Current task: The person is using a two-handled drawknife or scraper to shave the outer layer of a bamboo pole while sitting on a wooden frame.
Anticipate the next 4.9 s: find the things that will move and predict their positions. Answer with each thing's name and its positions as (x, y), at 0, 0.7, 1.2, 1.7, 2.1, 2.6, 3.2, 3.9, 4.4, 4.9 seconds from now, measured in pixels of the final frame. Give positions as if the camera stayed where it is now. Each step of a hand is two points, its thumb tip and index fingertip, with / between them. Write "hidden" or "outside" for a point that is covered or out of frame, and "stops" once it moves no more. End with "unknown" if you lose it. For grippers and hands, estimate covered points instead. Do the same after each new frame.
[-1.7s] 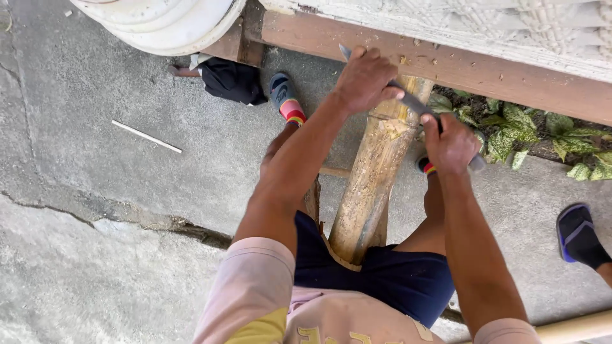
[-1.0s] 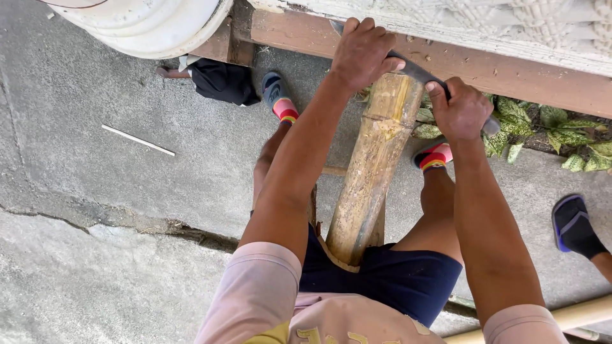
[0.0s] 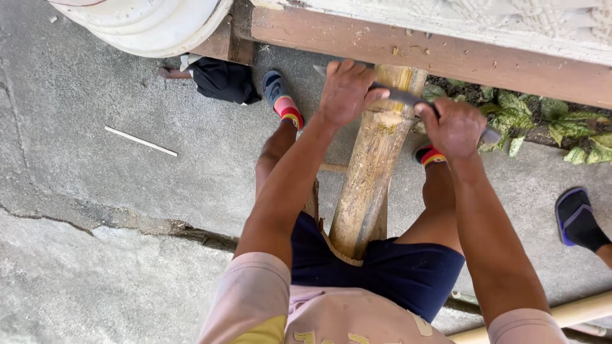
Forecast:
long dark metal scraping knife: (407, 98) (404, 120) (420, 74) (413, 102) (415, 84) (409, 109) (411, 97) (403, 108) (404, 126) (418, 72)
left hand: (389, 96)/(370, 87) (386, 119)/(367, 110) (396, 72)/(375, 66) (390, 102)/(371, 96) (388, 85)/(369, 80) (390, 106)/(372, 99) (395, 95)/(379, 84) (392, 103)/(377, 91) (385, 123)/(369, 114) (395, 69)/(376, 57)
right hand: (421, 105)/(438, 125) (413, 128)/(436, 139) (432, 80)/(454, 96) (425, 106)/(448, 120) (423, 91)/(449, 109) (417, 117)/(440, 128) (423, 109)/(437, 126) (419, 122)/(429, 133) (414, 133)/(433, 149) (428, 77)/(452, 89)

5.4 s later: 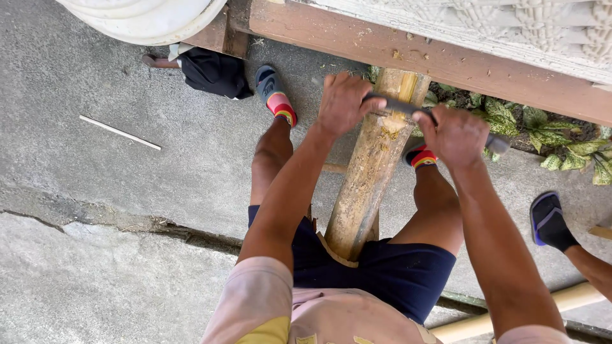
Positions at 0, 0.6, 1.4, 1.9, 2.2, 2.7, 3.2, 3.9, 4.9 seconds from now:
long dark metal scraping knife: (407, 108) (414, 68) (409, 98) (400, 129) (418, 73) (402, 121) (405, 114) (418, 84) (413, 86)
left hand: (385, 105)/(364, 100) (387, 66)/(366, 64) (382, 92)/(362, 91) (382, 126)/(362, 119) (399, 69)/(379, 58) (383, 117)/(367, 109) (354, 106)/(355, 89) (366, 74)/(357, 67) (362, 65)/(352, 68)
right hand: (415, 113)/(439, 127) (423, 74)/(447, 89) (412, 106)/(437, 114) (409, 138)/(431, 152) (430, 83)/(450, 101) (413, 126)/(427, 144) (423, 121)/(433, 111) (452, 82)/(460, 96) (445, 87)/(453, 101)

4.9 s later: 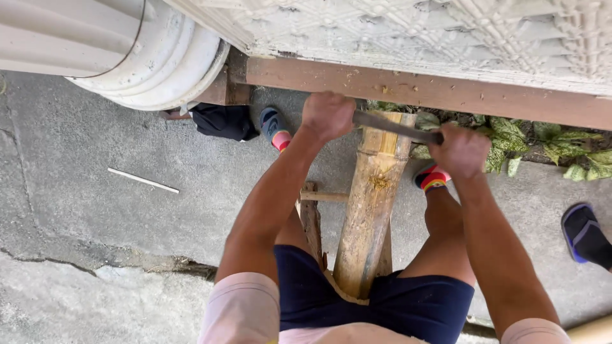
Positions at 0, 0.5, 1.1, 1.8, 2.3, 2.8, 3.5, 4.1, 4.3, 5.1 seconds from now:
long dark metal scraping knife: (400, 130) (401, 115) (395, 139) (399, 108) (397, 133) (397, 146) (403, 127) (397, 149) (405, 117) (403, 138)
left hand: (347, 116)/(338, 119) (347, 108)/(339, 111) (343, 122)/(338, 128) (348, 94)/(341, 102) (347, 115)/(341, 120) (339, 143)/(335, 139) (346, 122)/(339, 128) (345, 141)/(338, 143) (345, 115)/(341, 117) (345, 138)/(343, 135)
right hand: (434, 128)/(444, 141) (441, 119)/(447, 135) (432, 143)/(437, 156) (433, 117)/(440, 122) (437, 130)/(438, 144) (440, 132)/(449, 150) (438, 129)/(461, 135) (429, 150)/(449, 147) (439, 126)/(456, 117) (441, 144)/(456, 145)

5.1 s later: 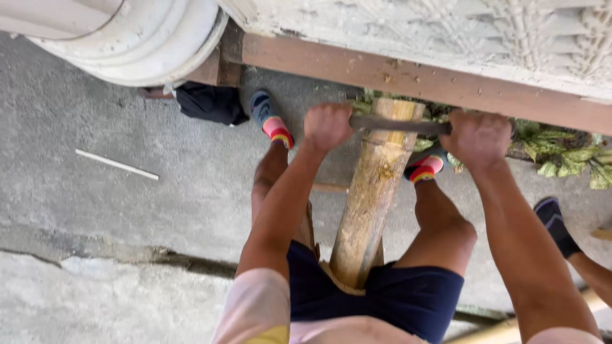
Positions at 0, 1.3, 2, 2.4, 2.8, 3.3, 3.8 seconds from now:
long dark metal scraping knife: (407, 126) (401, 145) (403, 128) (401, 128) (384, 183) (382, 197) (393, 139)
left hand: (348, 124)/(346, 121) (344, 138)/(340, 136) (344, 123)/(339, 125) (340, 117)/(339, 116) (331, 171)/(329, 170) (329, 186)/(327, 185) (338, 130)/(336, 127)
right hand: (444, 132)/(459, 134) (439, 143)/(459, 157) (436, 135)/(460, 137) (438, 122)/(455, 140) (419, 172)/(428, 188) (415, 190)/(422, 200) (431, 134)/(440, 151)

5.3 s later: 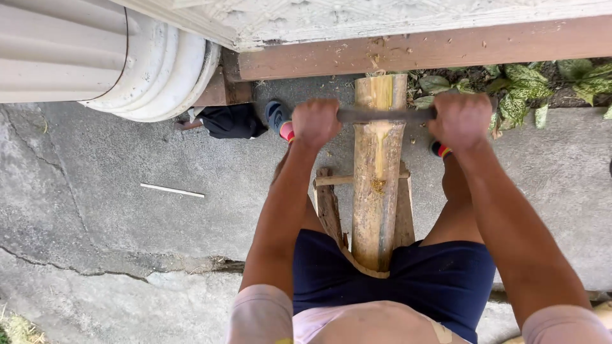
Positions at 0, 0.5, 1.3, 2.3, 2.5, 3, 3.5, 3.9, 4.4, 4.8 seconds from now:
long dark metal scraping knife: (392, 115) (389, 143) (389, 104) (391, 99) (390, 157) (388, 108) (389, 170) (387, 138) (389, 130) (376, 173)
left hand: (334, 115)/(332, 112) (335, 141)/(330, 142) (334, 108)/(331, 105) (334, 101)/(331, 100) (333, 158)/(331, 158) (333, 113)/(328, 116) (339, 168)/(333, 169) (331, 133)/(329, 132) (339, 123)/(333, 126) (328, 167)/(325, 168)
right hand: (436, 102)/(444, 119) (428, 129)/(439, 144) (428, 92)/(442, 112) (432, 95)/(445, 102) (427, 140)/(440, 157) (431, 100)/(444, 113) (421, 153)/(435, 165) (427, 124)/(440, 143) (433, 121)/(438, 129) (408, 164)/(416, 172)

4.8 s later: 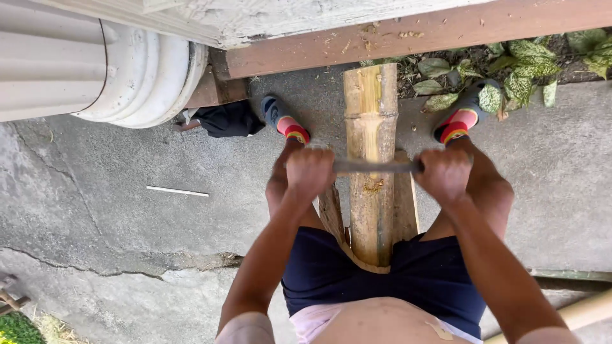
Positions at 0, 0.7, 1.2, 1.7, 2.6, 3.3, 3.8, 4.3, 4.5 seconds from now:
long dark metal scraping knife: (379, 166) (381, 158) (387, 119) (388, 109) (389, 112) (391, 88) (401, 162) (402, 173) (403, 106)
left hand: (329, 163)/(325, 163) (329, 158)/(327, 154) (329, 111)/(326, 115) (331, 111)/(326, 107) (332, 101)/(330, 107) (333, 92)/(329, 89) (346, 166)/(341, 166) (351, 171)/(344, 172) (348, 118)/(343, 113)
right hand: (414, 156)/(422, 163) (420, 149)/(424, 154) (430, 111)/(432, 119) (431, 106)/(440, 113) (427, 110)/(433, 113) (434, 78)/(443, 87) (443, 146)/(452, 154) (442, 159)/(458, 168) (457, 90)/(472, 101)

